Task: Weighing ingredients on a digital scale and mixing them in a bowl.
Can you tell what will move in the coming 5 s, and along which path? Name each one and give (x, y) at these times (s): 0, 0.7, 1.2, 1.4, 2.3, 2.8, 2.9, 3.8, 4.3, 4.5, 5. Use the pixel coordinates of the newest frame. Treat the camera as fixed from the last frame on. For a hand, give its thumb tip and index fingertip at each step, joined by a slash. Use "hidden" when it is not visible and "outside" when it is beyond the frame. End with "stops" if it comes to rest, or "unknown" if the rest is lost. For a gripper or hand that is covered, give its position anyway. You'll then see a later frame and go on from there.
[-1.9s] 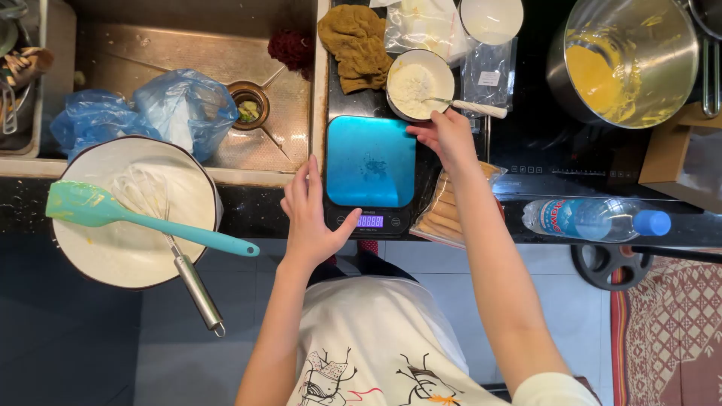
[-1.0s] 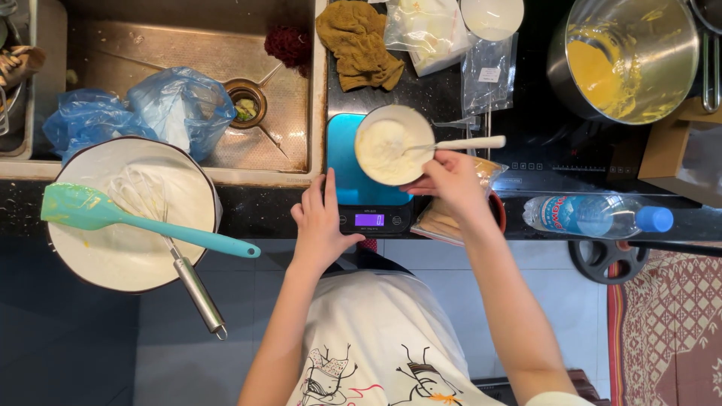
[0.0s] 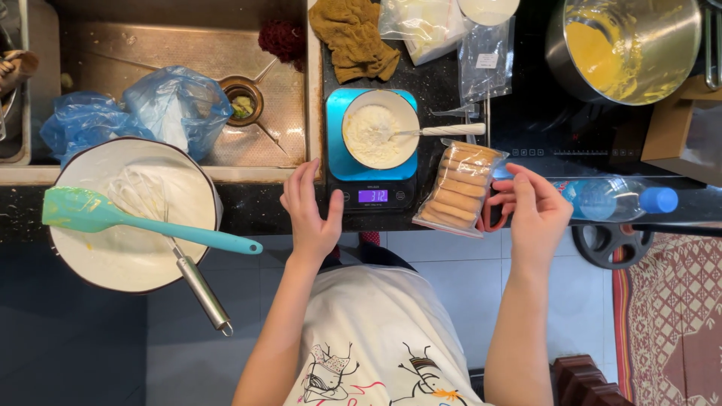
clear plastic water bottle: (600, 198) (600, 198) (600, 198) (600, 198) (464, 254) (369, 255) (370, 283) (379, 263) (360, 234) (359, 215) (341, 183)
blue bottle cap: (660, 200) (660, 200) (660, 200) (660, 200) (492, 231) (467, 227) (462, 226) (417, 220) (401, 204) (410, 188) (471, 159)
left hand: (339, 193)/(316, 161) (329, 199)/(322, 179) (325, 197)/(322, 181) (324, 198)/(320, 181) (477, 296)/(456, 208) (383, 284)/(372, 231) (376, 308)/(384, 255) (387, 321)/(394, 255) (372, 276)/(357, 216) (364, 260)/(354, 200) (342, 228)/(341, 172)
right hand: (515, 176)/(506, 166) (392, 193)/(407, 212) (469, 200)/(468, 212) (592, 217)/(615, 236) (448, 282)/(471, 219) (374, 230)/(386, 225) (379, 259)/(379, 251) (409, 283)/(402, 219) (389, 250)/(384, 198) (408, 223)/(390, 189) (473, 193)/(461, 153)

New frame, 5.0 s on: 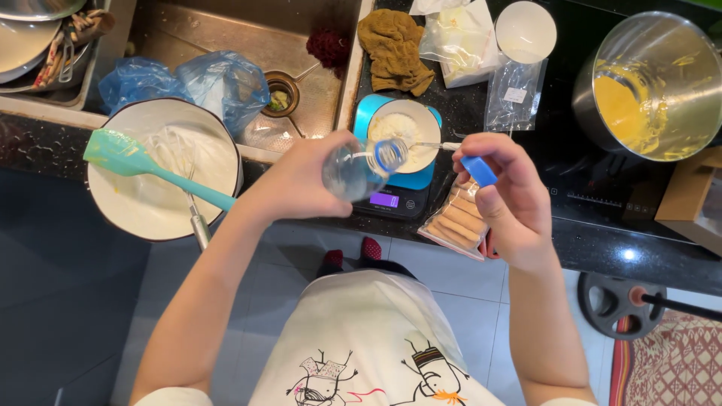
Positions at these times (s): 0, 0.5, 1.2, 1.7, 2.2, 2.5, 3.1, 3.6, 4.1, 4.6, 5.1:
clear plastic water bottle: (355, 170) (322, 129) (309, 128) (308, 129) (307, 129) (306, 129) (306, 127) (305, 127) (305, 127) (304, 127) (320, 130)
blue bottle cap: (479, 170) (471, 195) (451, 188) (445, 190) stops
left hand: (348, 212)/(357, 161) (328, 155)/(333, 116) (315, 147)/(320, 120) (314, 144)/(320, 122) (311, 143)/(319, 122) (312, 144)/(319, 124) (313, 143)/(319, 121) (313, 143)/(319, 122) (314, 142)/(320, 121) (314, 142)/(319, 122) (322, 147)/(326, 124)
right hand: (474, 193)/(469, 156) (478, 202)/(467, 176) (463, 191)/(454, 174) (458, 192)/(450, 178) stops

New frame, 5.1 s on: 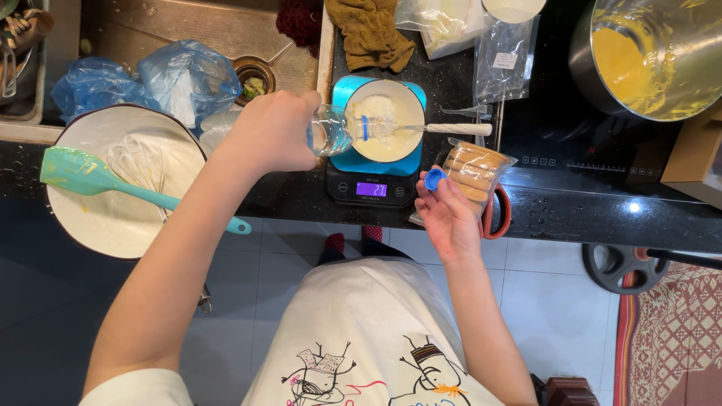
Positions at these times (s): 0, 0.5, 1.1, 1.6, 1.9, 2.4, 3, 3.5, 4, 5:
clear plastic water bottle: (293, 132) (293, 133) (289, 133) (282, 133) (279, 133) (277, 132) (276, 133) (275, 133) (282, 134) (313, 128)
left hand: (299, 149)/(300, 123) (302, 151)/(302, 122) (299, 151)/(299, 124) (297, 150)/(297, 125) (294, 148)/(295, 124) (294, 148)/(294, 127) (297, 151)/(295, 127) (298, 152)/(294, 127) (298, 151)/(297, 126) (313, 161)/(320, 113)

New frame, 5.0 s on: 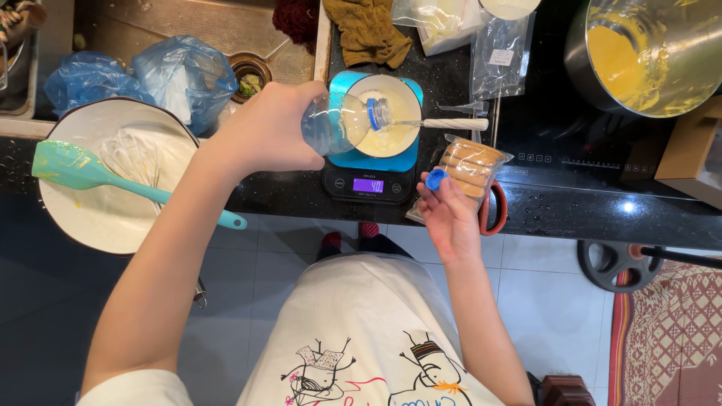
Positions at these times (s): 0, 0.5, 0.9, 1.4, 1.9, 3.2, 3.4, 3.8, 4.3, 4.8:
small white bowl of powder: (384, 116) (384, 116) (384, 116) (384, 116) (384, 116) (384, 116) (384, 116) (384, 116) (398, 143) (393, 139)
white-handled spoon: (433, 123) (433, 123) (433, 123) (433, 123) (433, 123) (433, 123) (433, 123) (433, 123) (445, 162) (436, 182)
clear plastic water bottle: (314, 124) (369, 212) (362, 266) (374, 309) (497, 298) (650, 234) (649, 241) stops
blue bottle cap: (435, 179) (443, 202) (416, 281) (445, 320) (583, 293) outside outside stops
left hand: (313, 158)/(320, 109) (351, 261)/(368, 197) (342, 319)/(380, 266) (355, 354)/(404, 323) (489, 341)/(529, 307) (640, 261)/(636, 189) (626, 280)/(623, 209) (428, 198)/(359, 140) (414, 196)/(353, 103) (409, 190)/(346, 102)
right hand: (448, 182)/(438, 172) (444, 228)/(452, 175) (439, 289)/(406, 277) (444, 332)/(457, 308) (634, 347)/(641, 299) (702, 254)/outside outside (465, 185)/(478, 155) (447, 167)/(451, 156) (444, 201)/(444, 186)

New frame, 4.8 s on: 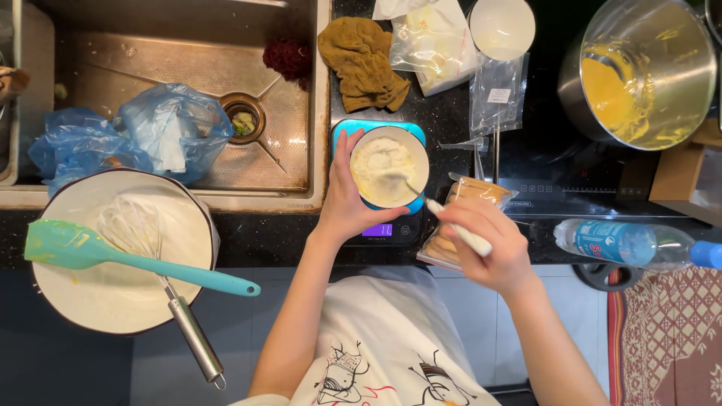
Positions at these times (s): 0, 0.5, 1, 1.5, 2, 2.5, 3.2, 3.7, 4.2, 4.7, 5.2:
white-handled spoon: (435, 209) (427, 177) (442, 174) (424, 166) (431, 170) (439, 165) (442, 167) (437, 167) (434, 165) (432, 159) (435, 154)
right hand: (443, 226)/(443, 213) (436, 198)/(434, 185) (463, 166)/(453, 170) (433, 182)/(435, 171) (436, 192)/(436, 181) (450, 166)/(447, 163) (452, 157)/(447, 158) (447, 157)/(443, 156) (445, 156)/(442, 155) (443, 152)/(442, 151) (446, 148)/(442, 149)

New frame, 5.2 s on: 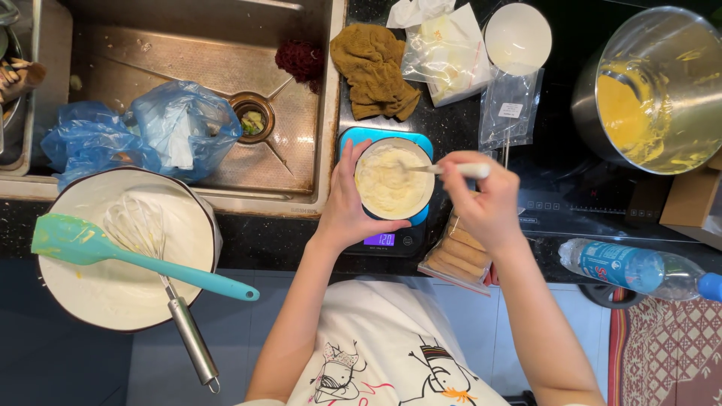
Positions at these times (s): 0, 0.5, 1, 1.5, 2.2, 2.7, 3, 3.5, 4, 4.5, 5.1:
white-handled spoon: (439, 169) (439, 179) (428, 141) (458, 176) (440, 186) (445, 169) (441, 174) (440, 169) (451, 166) (440, 181) (435, 141)
right hand: (450, 165)/(447, 165) (451, 175)/(447, 172) (438, 151)/(429, 141) (468, 171)/(468, 172) (461, 183)/(458, 183) (464, 165)/(461, 169) (459, 165)/(456, 170) (456, 162)/(452, 165) (462, 160)/(457, 162) (453, 178)/(449, 173) (446, 149)/(440, 142)

